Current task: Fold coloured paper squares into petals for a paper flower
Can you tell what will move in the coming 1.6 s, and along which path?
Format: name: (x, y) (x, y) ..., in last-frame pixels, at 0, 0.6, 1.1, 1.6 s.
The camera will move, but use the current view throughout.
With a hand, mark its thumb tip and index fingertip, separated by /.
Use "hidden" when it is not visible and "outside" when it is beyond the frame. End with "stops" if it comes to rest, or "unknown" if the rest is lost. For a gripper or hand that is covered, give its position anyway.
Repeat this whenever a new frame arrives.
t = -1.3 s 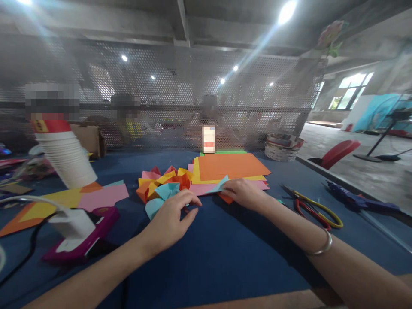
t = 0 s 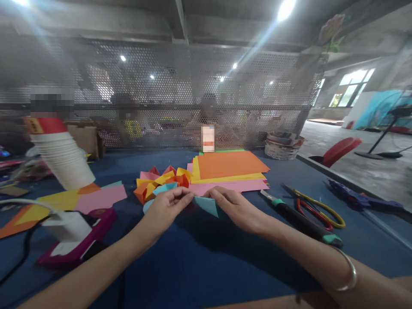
light blue paper square: (207, 205) (207, 212) (208, 231) (202, 223)
left hand: (197, 194)/(197, 198) (196, 194)/(192, 204) (203, 214)/(200, 208) (198, 205)/(196, 198)
right hand: (210, 190)/(207, 205) (214, 208)/(203, 182) (208, 210)/(206, 181) (225, 214)/(198, 209)

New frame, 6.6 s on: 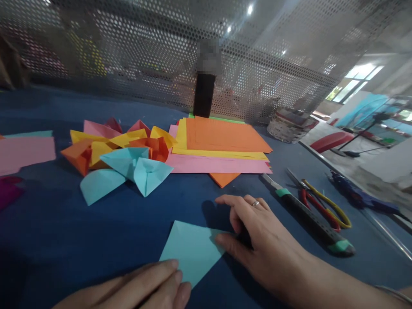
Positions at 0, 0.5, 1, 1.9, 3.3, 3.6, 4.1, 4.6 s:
light blue paper square: (191, 251) (195, 250) (193, 250) (171, 210) (165, 212) (168, 211) (180, 233) (187, 263)
right hand: (220, 234)/(215, 206) (224, 226)/(230, 235) (212, 245)/(220, 237) (211, 215)/(208, 196) (213, 208)/(207, 219) (216, 205)/(215, 229) (192, 227)/(203, 223) (195, 227)/(211, 238)

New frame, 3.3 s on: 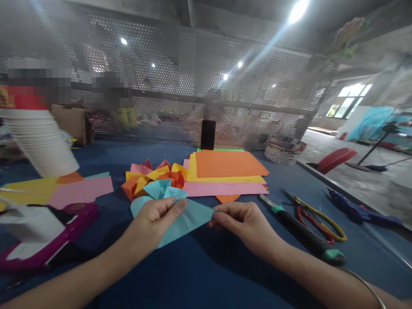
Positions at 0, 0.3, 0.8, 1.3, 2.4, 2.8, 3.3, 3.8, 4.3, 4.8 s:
light blue paper square: (185, 218) (186, 218) (193, 234) (198, 251) (211, 221) (214, 213) (215, 207) (188, 264) (183, 226) (191, 252)
left hand: (190, 200)/(180, 222) (189, 202)/(178, 223) (194, 213)/(180, 233) (201, 221)/(185, 244) (207, 242)/(193, 258) (201, 229)/(189, 252) (187, 197)/(183, 214) (205, 221)/(196, 239) (189, 199)/(179, 216) (192, 216)/(194, 200)
right hand: (212, 213)/(210, 224) (214, 212)/(215, 230) (200, 227)/(208, 229) (202, 227)/(213, 238) (222, 209)/(229, 218) (226, 200)/(232, 211) (227, 195)/(234, 208) (203, 237)/(215, 246) (213, 212)/(220, 224) (221, 223)/(225, 233)

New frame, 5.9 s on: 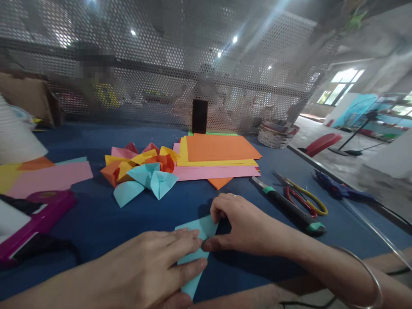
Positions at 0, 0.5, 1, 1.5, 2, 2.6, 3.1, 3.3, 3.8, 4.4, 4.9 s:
light blue paper square: (198, 240) (199, 241) (194, 248) (194, 253) (193, 249) (185, 257) (186, 251) (182, 250) (186, 254) (180, 249) (179, 243)
left hand: (192, 293)/(211, 267) (178, 305)/(202, 280) outside outside/(187, 297) (192, 193)/(194, 190) (168, 227)/(167, 239) (159, 276)/(151, 293) (158, 263)/(153, 279) (162, 254)/(157, 263) (171, 236)/(170, 247) (170, 233)/(172, 245)
right hand: (205, 249)/(218, 223) (215, 217)/(225, 207) (218, 211)/(225, 206) (206, 231)/(209, 211) (217, 222)/(209, 210) (184, 282)/(184, 226) (182, 277)/(183, 225) (180, 274)/(188, 226) (185, 265)/(191, 225) (192, 222)/(188, 220) (194, 218)/(188, 213)

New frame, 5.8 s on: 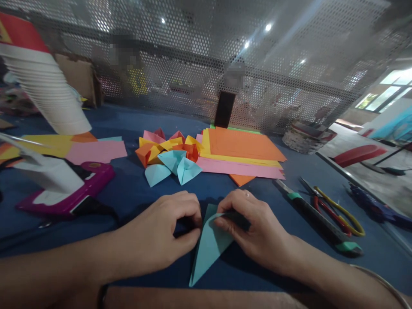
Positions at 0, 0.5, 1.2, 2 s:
left hand: (193, 227)/(195, 233) (197, 270)/(205, 279) (192, 293)/(196, 296) (204, 306)/(227, 265)

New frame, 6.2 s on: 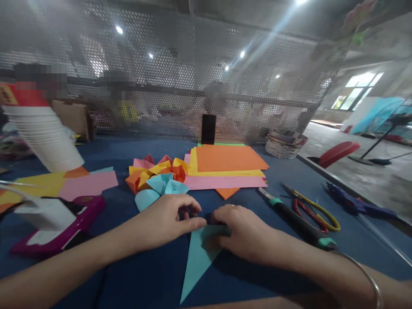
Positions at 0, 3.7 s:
right hand: (213, 242)/(214, 231) (215, 130)/(218, 129)

